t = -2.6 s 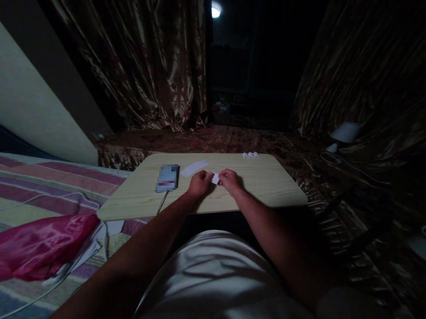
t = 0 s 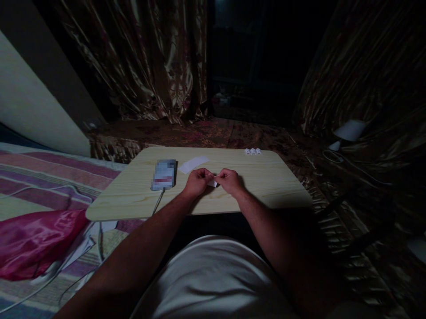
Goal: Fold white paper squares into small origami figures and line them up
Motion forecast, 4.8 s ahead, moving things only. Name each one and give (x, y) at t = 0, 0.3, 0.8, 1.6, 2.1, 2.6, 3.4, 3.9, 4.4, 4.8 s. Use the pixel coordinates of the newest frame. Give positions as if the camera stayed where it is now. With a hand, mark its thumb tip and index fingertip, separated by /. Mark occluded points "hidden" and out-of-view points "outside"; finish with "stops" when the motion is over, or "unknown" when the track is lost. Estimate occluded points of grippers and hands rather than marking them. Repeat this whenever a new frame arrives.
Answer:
partly folded white origami paper: (214, 181) (212, 179) (208, 175) (208, 175) (208, 174) (208, 174) (208, 174) (208, 174) (209, 175) (210, 177)

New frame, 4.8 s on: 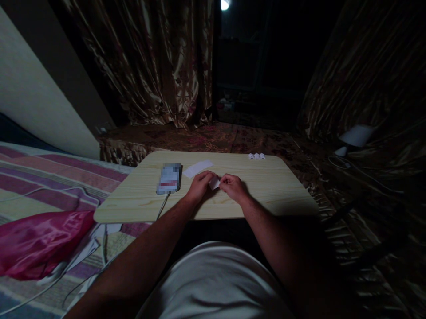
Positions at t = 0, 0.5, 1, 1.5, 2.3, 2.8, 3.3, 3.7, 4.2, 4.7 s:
right hand: (221, 186)/(221, 186) (221, 183)/(221, 184) (221, 184)/(221, 186) (222, 183)/(222, 181) (222, 178)/(224, 181) (222, 178)/(223, 180) (215, 188)/(221, 173) (221, 182)/(221, 172) (223, 181)/(220, 178) (224, 181)/(221, 179)

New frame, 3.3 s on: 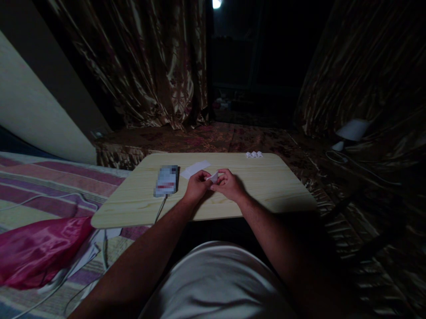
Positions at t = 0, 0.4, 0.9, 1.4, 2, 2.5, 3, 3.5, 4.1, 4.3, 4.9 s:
right hand: (212, 188)/(218, 173) (219, 182)/(218, 172) (220, 181)/(217, 178) (222, 181)/(218, 179) (221, 179)/(220, 179) (220, 179)/(222, 180) (218, 181)/(220, 182) (219, 181)/(221, 180) (218, 182)/(219, 183) stops

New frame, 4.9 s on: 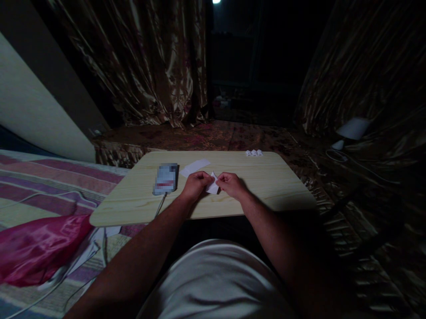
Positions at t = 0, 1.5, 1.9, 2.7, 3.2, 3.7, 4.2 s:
partly folded white origami paper: (214, 184) (219, 185) (219, 187) (211, 173) (211, 175) (214, 177) (216, 180)
left hand: (214, 179)/(210, 180) (218, 184)/(215, 185) (218, 185)/(215, 187) (212, 176)/(207, 174) (214, 179)/(210, 170) (213, 178)/(211, 173) (216, 180)/(215, 176)
right hand: (217, 182)/(218, 183) (218, 181)/(220, 181) (220, 180)/(221, 180) (215, 182)/(219, 173) (219, 175)/(221, 175) stops

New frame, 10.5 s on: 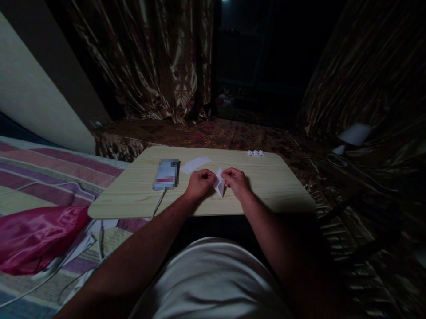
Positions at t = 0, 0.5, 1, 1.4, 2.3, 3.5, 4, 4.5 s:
partly folded white origami paper: (220, 183) (217, 182) (220, 178) (220, 178) (220, 177) stops

